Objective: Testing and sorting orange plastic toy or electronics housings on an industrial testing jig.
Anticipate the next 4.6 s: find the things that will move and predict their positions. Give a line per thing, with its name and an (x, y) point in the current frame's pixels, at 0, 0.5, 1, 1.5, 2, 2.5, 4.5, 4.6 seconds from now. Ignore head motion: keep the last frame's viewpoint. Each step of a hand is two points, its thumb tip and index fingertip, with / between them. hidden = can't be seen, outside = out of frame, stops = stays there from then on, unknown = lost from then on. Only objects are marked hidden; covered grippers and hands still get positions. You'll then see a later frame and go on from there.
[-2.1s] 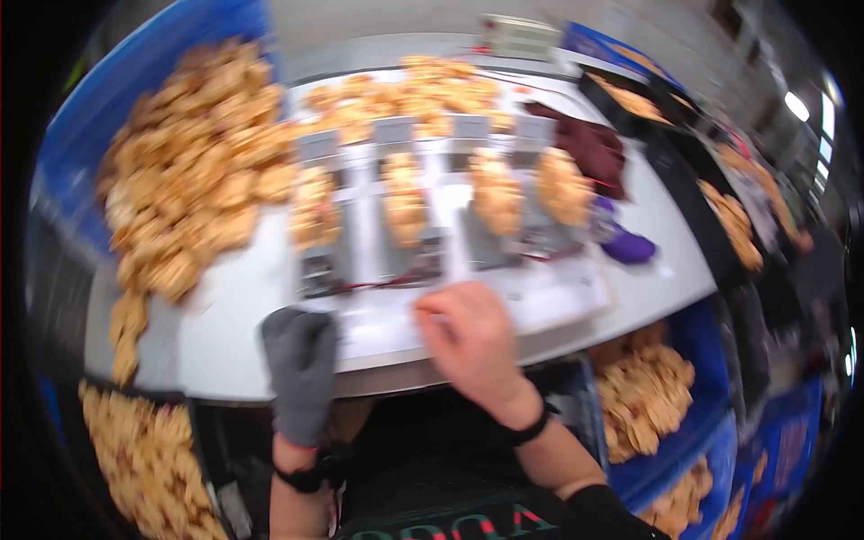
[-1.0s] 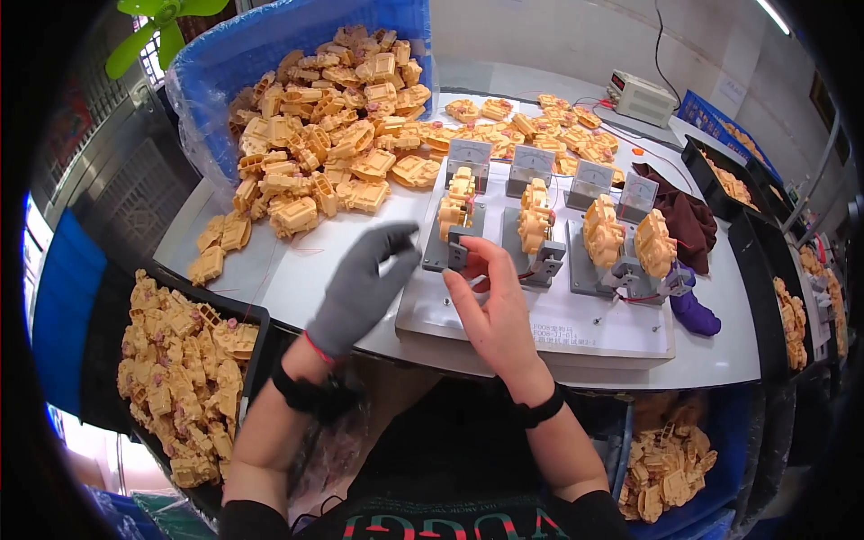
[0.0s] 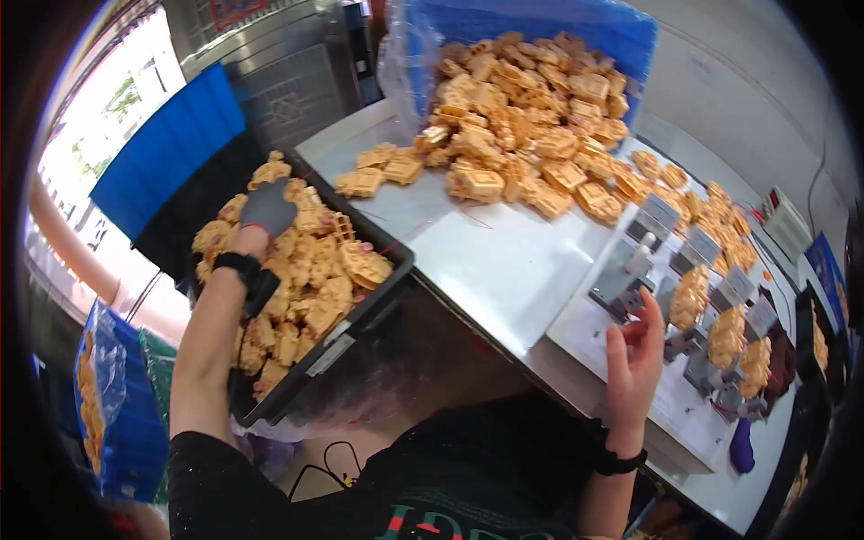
left hand: (285, 203)/(285, 176) (611, 298)/(637, 266) (589, 371)/(617, 366) (587, 369)/(609, 362) (590, 372)/(612, 363) (591, 371)/(612, 362) (578, 379)/(599, 372) (578, 378)/(598, 373)
right hand: (608, 333)/(640, 294) (664, 395)/(677, 382) (641, 380)/(647, 379) (637, 382)/(646, 377) (640, 381)/(647, 380) (639, 382)/(646, 381) (627, 399)/(641, 383) (627, 399)/(642, 383)

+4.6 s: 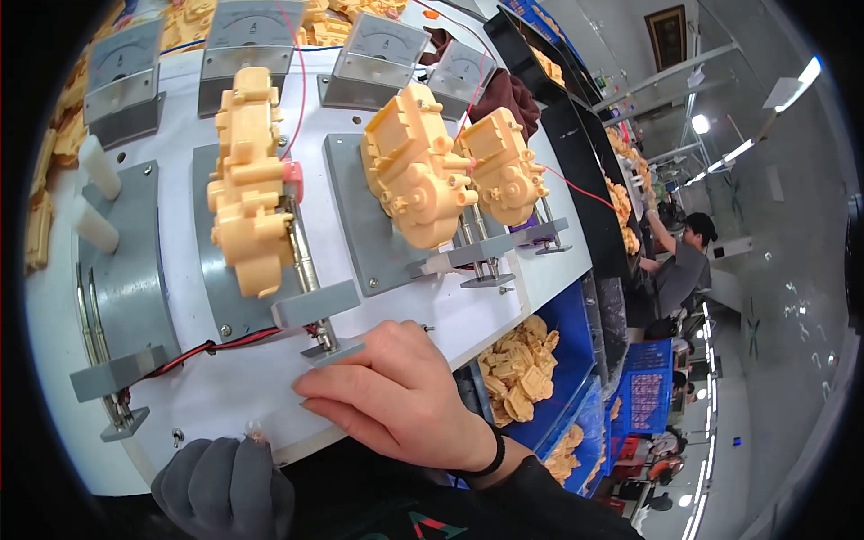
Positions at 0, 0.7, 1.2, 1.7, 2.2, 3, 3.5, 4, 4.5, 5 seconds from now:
orange plastic gearbox housing: (251, 181) (251, 181) (251, 181) (251, 181) (507, 355) (589, 400) hidden hidden hidden hidden
left hand: (239, 453)/(242, 442) (226, 451)/(233, 435) (226, 447)/(228, 425) (261, 464)/(263, 442) (223, 202)/(245, 188) (281, 483)/(332, 478) (176, 460)/(146, 424) (192, 495)/(150, 450) (194, 493)/(154, 456) (185, 486)/(143, 442)
right hand: (312, 398)/(304, 380) (302, 392)/(301, 377) (300, 378)/(303, 370) (318, 381)/(351, 303) (285, 391)/(287, 321) (580, 402)/(585, 397) (533, 327)/(533, 313) (421, 328)/(424, 318) stops

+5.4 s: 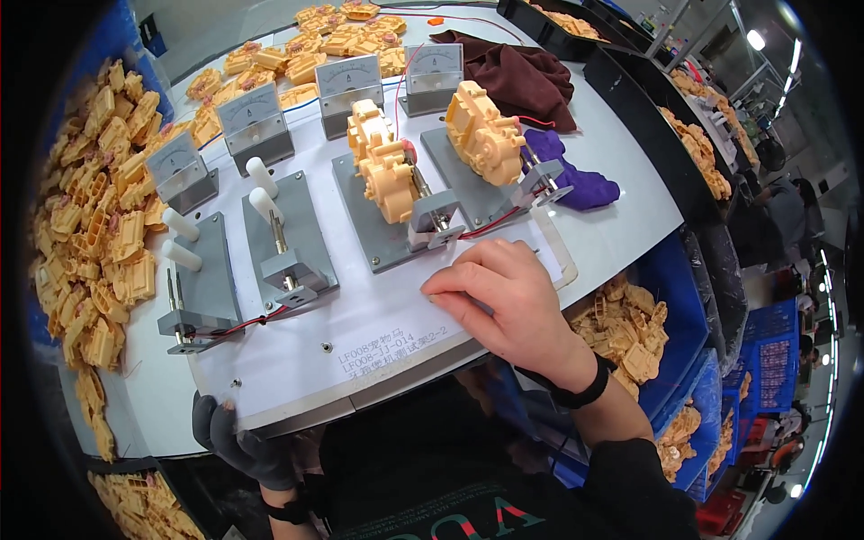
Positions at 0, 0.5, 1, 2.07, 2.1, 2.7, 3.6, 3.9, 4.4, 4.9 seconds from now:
left hand: (241, 432)/(219, 401) (241, 433)/(220, 400) (243, 431)/(224, 399) (381, 183)/(382, 171) (384, 178)/(384, 167) unknown
right hand: (441, 299)/(438, 291) (437, 303)/(437, 294) (440, 302)/(439, 293) (429, 271)/(432, 237) (430, 268)/(433, 235) (487, 234)/(485, 174) (538, 249)/(532, 243) stops

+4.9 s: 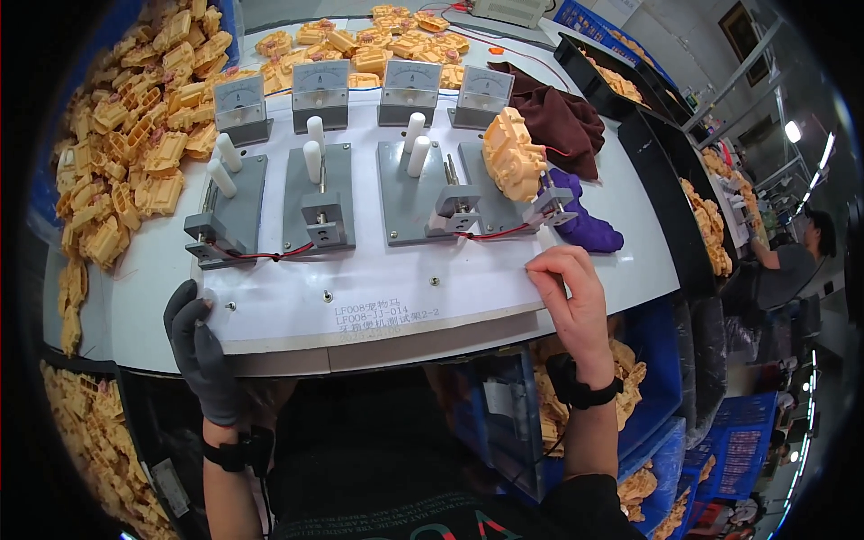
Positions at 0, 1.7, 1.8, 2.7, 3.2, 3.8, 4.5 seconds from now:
orange plastic gearbox housing: (158, 192) (158, 192) (158, 192) (176, 182) (184, 232) (161, 239) (176, 187)
right hand: (534, 275)/(532, 267) (585, 206)/(582, 187) (574, 206)/(576, 183) (411, 351)/(414, 330) (338, 361)/(329, 340) (246, 285)/(256, 220) (231, 303)/(226, 258)

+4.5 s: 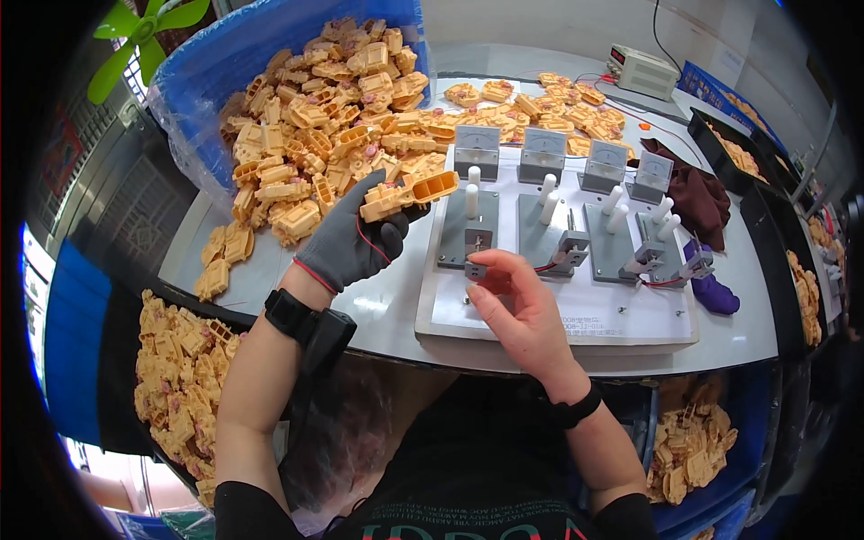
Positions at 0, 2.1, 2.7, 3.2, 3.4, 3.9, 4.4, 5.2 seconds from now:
orange plastic gearbox housing: (409, 194) (430, 166) (426, 167) (417, 172) (419, 177) (444, 159) (457, 168) (475, 193)
left hand: (373, 170)/(412, 191) (432, 181)/(415, 136) (399, 208)/(419, 188) (387, 206)/(415, 204) (387, 212)/(416, 212) (447, 152)/(433, 124) (462, 162)/(447, 143) (466, 188)/(467, 168)

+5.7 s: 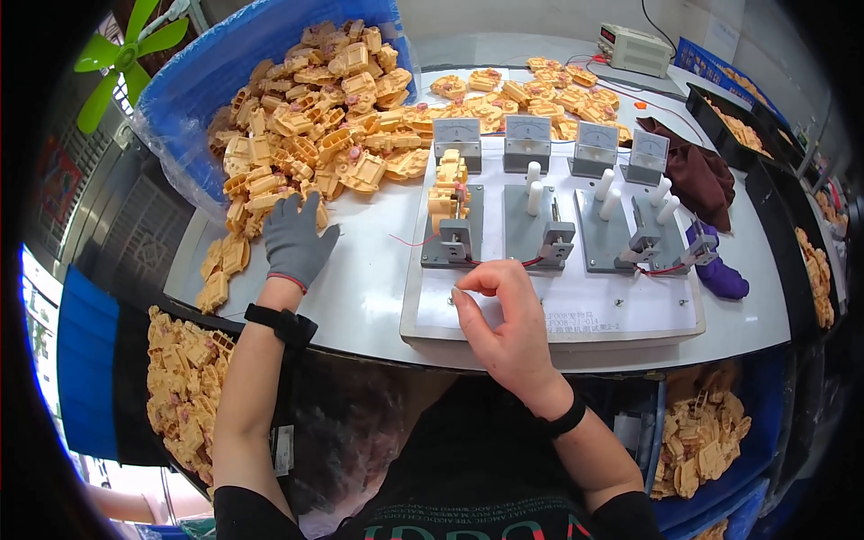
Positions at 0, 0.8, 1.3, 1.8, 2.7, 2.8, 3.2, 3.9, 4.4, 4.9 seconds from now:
orange plastic gearbox housing: (305, 216) (335, 267) (335, 267) (360, 260) (346, 254) (342, 256) (375, 227) (486, 137) (522, 148) (531, 157)
orange plastic gearbox housing: (235, 254) (246, 268) (254, 277) (277, 275) (277, 275) (277, 275) (277, 275) hidden hidden hidden
orange plastic gearbox housing: (213, 258) (213, 258) (240, 257) (252, 264) (252, 264) (252, 264) (252, 264) hidden hidden hidden
left hand: (331, 231)/(310, 193) (283, 275)/(250, 237) (295, 303)/(270, 274) (378, 290)/(365, 246) (312, 242)/(338, 241) (302, 241)/(338, 241) (327, 207)/(376, 210) (440, 101)/(463, 110) (519, 127)/(505, 116) (533, 143)/(511, 117)
right hand: (461, 300)/(467, 284) (468, 306)/(473, 297) (450, 312)/(452, 300) (451, 313)/(454, 301) (612, 296)/(620, 279) (623, 288)/(636, 263) (624, 277)/(638, 244) (600, 278)/(616, 239) (531, 301)/(542, 287) (533, 283)/(545, 243)

